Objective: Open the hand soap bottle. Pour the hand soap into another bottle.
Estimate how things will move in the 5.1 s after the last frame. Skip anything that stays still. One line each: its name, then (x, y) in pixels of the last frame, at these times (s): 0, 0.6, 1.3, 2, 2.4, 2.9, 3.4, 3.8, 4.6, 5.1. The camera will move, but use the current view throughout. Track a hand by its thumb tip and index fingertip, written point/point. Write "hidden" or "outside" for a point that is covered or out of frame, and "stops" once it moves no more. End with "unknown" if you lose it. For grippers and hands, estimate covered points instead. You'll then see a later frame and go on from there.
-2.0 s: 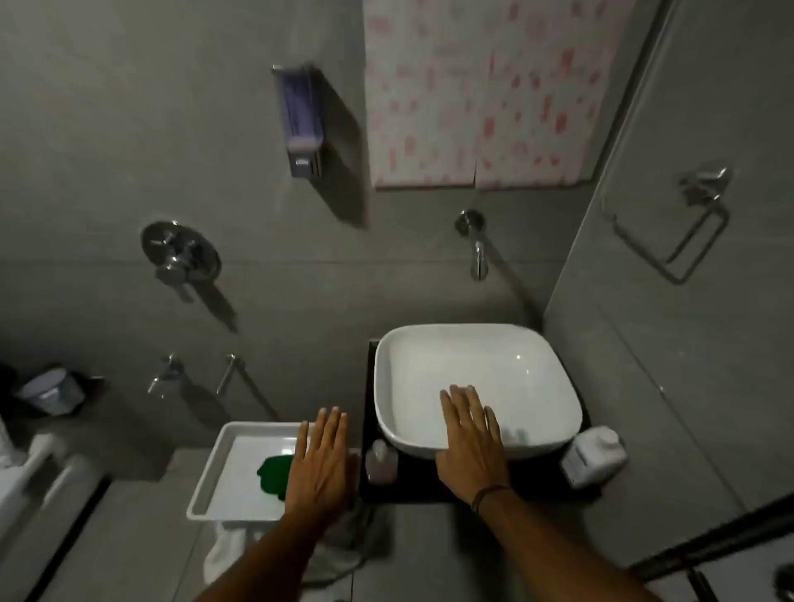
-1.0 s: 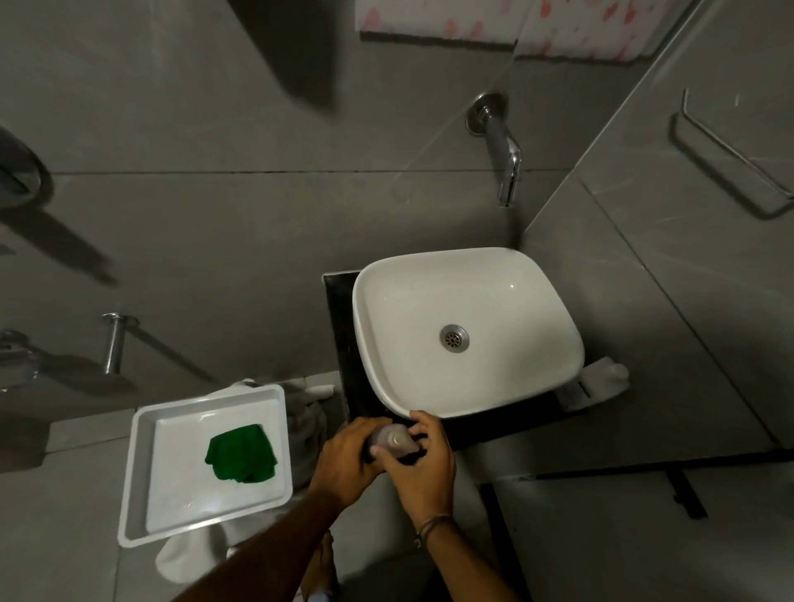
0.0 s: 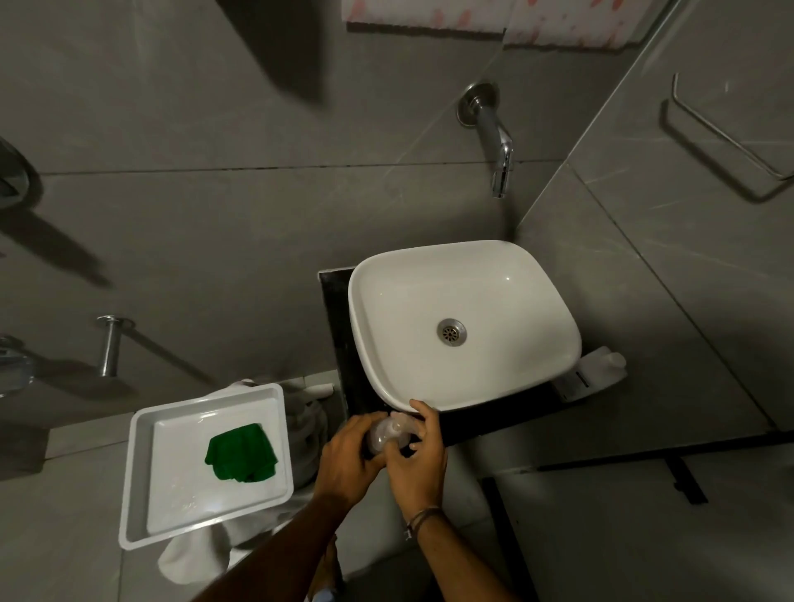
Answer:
soap pump with tube: (398, 427) (491, 419) (461, 413) (448, 421) stops
white hand soap refill bottle: (591, 375) (591, 375) (591, 375) (591, 375) (595, 370) (594, 368) (631, 396) (616, 396) (606, 389) (591, 393)
small white bottle cap: (617, 360) (617, 360) (617, 360) (617, 360) (614, 361) (614, 359) (682, 369) hidden hidden (691, 349)
left hand: (395, 449)/(388, 418) (397, 456)/(386, 420) (391, 457)/(385, 414) (478, 497)/(473, 469) (621, 390)/(599, 355) (635, 392)/(598, 353) (706, 435)/(675, 373) (679, 440)/(651, 389) (661, 426)/(640, 379) (637, 433)/(634, 381)
right hand: (385, 440)/(412, 401) (484, 419)/(502, 415) (450, 420)/(455, 418) (491, 440)/(499, 436) (614, 389)/(615, 382) (629, 393)/(631, 373) (682, 367)/(684, 370) (664, 390)/(659, 360) (666, 385)/(654, 352) (700, 371)/(706, 337)

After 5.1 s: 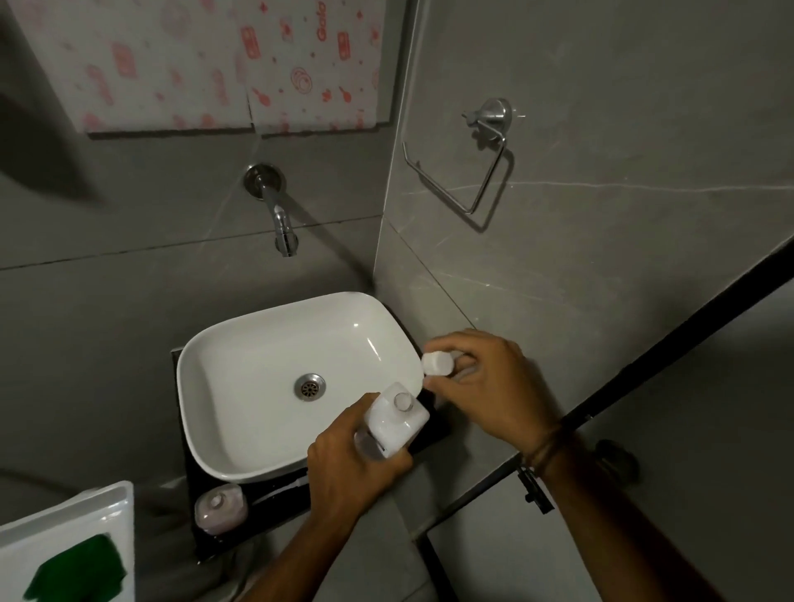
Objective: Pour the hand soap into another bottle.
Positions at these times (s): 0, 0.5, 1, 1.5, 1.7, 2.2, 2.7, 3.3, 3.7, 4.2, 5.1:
clear bottle of pink soap: (221, 509) (221, 509) (221, 509) (221, 509) (221, 509) (171, 504) (35, 381) (21, 350) (32, 342) (34, 341) (46, 343)
white hand soap refill bottle: (393, 422) (364, 478) (353, 470) (297, 457) (275, 470) (232, 440) (95, 284) (106, 234) (122, 218) (129, 206) (130, 195)
small white bottle cap: (437, 364) (382, 441) (375, 447) stops
left hand: (408, 453)/(392, 403) (378, 516)/(357, 455) (366, 503)/(347, 443) (265, 501)/(218, 450) (228, 542)/(185, 483) (177, 528)/(154, 485) (40, 408)/(1, 349) (17, 370)/outside (26, 358)/outside (36, 357)/outside (55, 364)/(14, 309)
right hand: (426, 383)/(426, 351) (380, 457)/(382, 447) (390, 494)/(389, 442) (257, 487)/(297, 422) (232, 497)/(273, 433) (176, 474)/(231, 394) (67, 330)/(38, 247) (90, 260)/(22, 215) (95, 254)/(51, 203) (119, 240)/(56, 193) (115, 228)/(68, 190)

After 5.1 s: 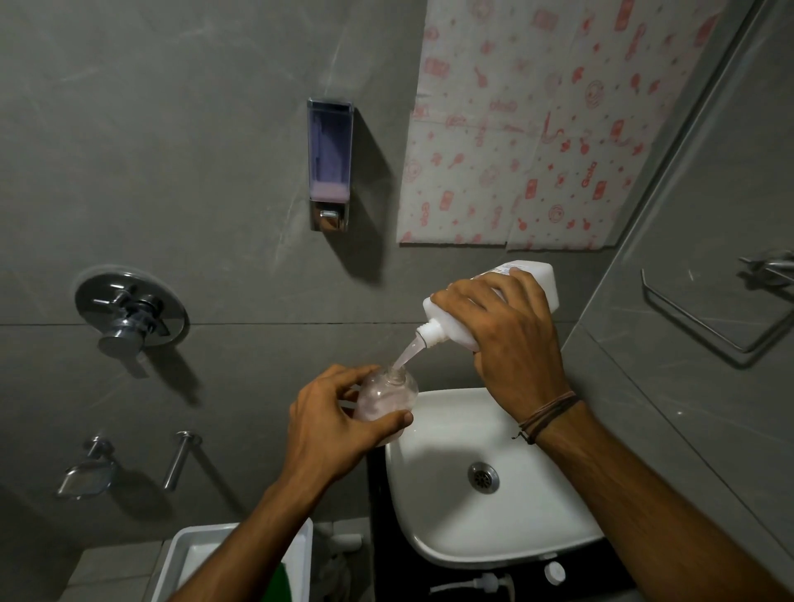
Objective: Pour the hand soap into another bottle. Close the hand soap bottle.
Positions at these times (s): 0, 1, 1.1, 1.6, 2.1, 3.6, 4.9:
clear bottle of pink soap: (386, 398) (391, 398) (396, 401) (485, 496) (557, 547) (394, 579) (370, 492)
soap pump with tube: (488, 583) (488, 583) (488, 583) (488, 583) (488, 583) (493, 588) (393, 458)
white hand soap refill bottle: (486, 305) (465, 344) (460, 363) (611, 546) (658, 546) (633, 548) (633, 548)
left hand: (411, 420)/(383, 371) (414, 420)/(386, 370) (419, 428)/(391, 376) (516, 533)/(490, 473) outside/(568, 535) outside/(400, 551) (398, 508)/(380, 455)
right hand: (474, 328)/(450, 297) (462, 364)/(445, 316) (452, 392)/(453, 334) (584, 549)/(633, 525) (634, 545)/(678, 548) (483, 580)/(493, 589) (374, 482)/(388, 460)

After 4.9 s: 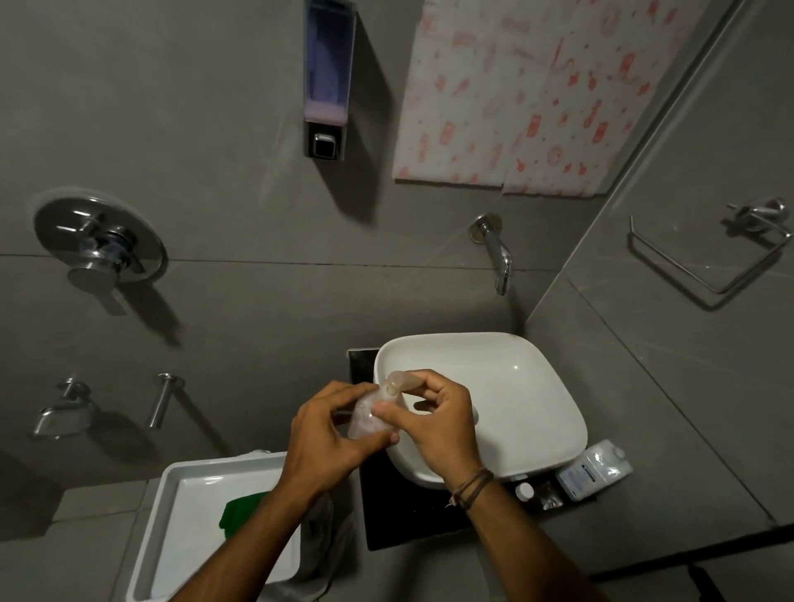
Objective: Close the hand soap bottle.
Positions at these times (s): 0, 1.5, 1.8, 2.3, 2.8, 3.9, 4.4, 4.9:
clear bottle of pink soap: (370, 418) (387, 428) (392, 457) (390, 500) stops
soap pump with tube: (396, 384) (414, 404) (407, 440) (400, 493) stops
white hand soap refill bottle: (593, 470) (593, 470) (593, 470) (593, 470) (593, 470) (607, 466) (632, 471) (684, 443)
small white bottle cap: (525, 492) (525, 492) (525, 492) (525, 492) (525, 492) hidden (634, 435) (670, 409)
left hand: (398, 431)/(378, 385) (412, 449)/(396, 399) (414, 476)/(398, 426) (408, 524)/(394, 477) (409, 528)/(388, 477) (537, 501)/(539, 495) (665, 446)/(655, 423) (752, 445)/(729, 390)
right hand: (376, 408)/(390, 387) (399, 431)/(405, 378) (408, 500)/(413, 435) (406, 522)/(405, 487) (404, 527)/(407, 489) (584, 471)/(619, 466) (614, 478)/(639, 449) (676, 453)/(670, 415)

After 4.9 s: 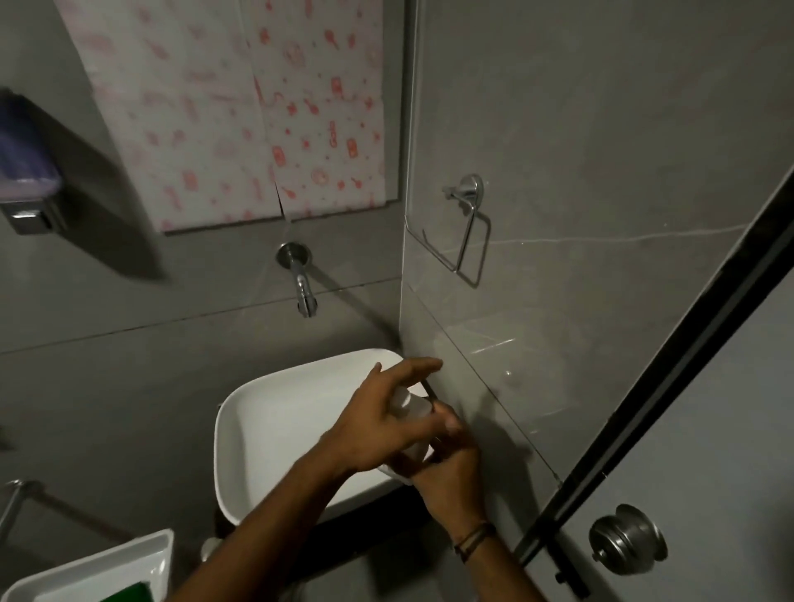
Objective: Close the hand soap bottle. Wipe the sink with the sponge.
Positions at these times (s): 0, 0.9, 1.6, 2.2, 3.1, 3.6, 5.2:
white hand soap refill bottle: (411, 428) (420, 454) (404, 451) (292, 437) outside outside outside
small white bottle cap: (399, 397) (416, 418) (396, 417) (277, 402) outside outside outside
green sponge pad: (130, 595) (130, 595) (130, 595) (130, 595) (130, 595) (130, 595) outside
left hand: (444, 416)/(442, 365) (423, 424)/(430, 400) (414, 413)/(413, 398) (284, 441)/(291, 383) outside outside outside
right hand: (388, 442)/(411, 402) (405, 476)/(433, 424) (397, 471)/(419, 418) (278, 458)/(316, 401) outside outside outside

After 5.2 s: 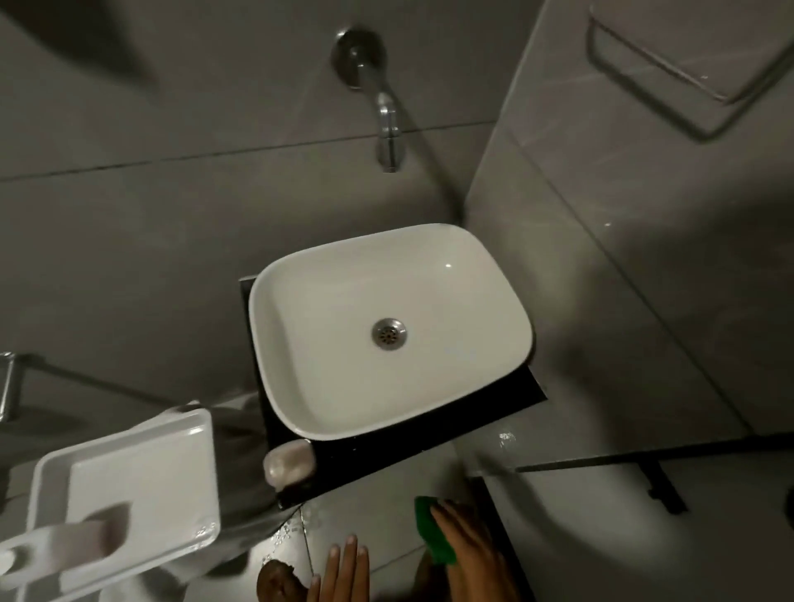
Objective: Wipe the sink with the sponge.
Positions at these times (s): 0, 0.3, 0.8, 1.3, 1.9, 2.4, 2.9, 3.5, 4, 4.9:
green sponge pad: (433, 528) (525, 405) (534, 377) (510, 393) (460, 425) (435, 424) (416, 450) (475, 412) (508, 409) (480, 477)
left hand: (356, 567)/(363, 552) (451, 487)/(398, 448) (497, 446)/(481, 380) (474, 457)/(462, 390) (406, 492)/(393, 419) (384, 511)/(377, 428) (377, 510)/(371, 428) (432, 480)/(418, 403) (490, 458)/(477, 383) outside/(387, 582)
right hand: (443, 570)/(425, 514) (546, 437)/(534, 393) (519, 401)/(506, 375) (502, 427)/(483, 400) (476, 450)/(454, 419) (422, 464)/(403, 439) (396, 502)/(379, 464) (460, 451)/(448, 416) (493, 454)/(479, 412) (504, 522)/(484, 463)

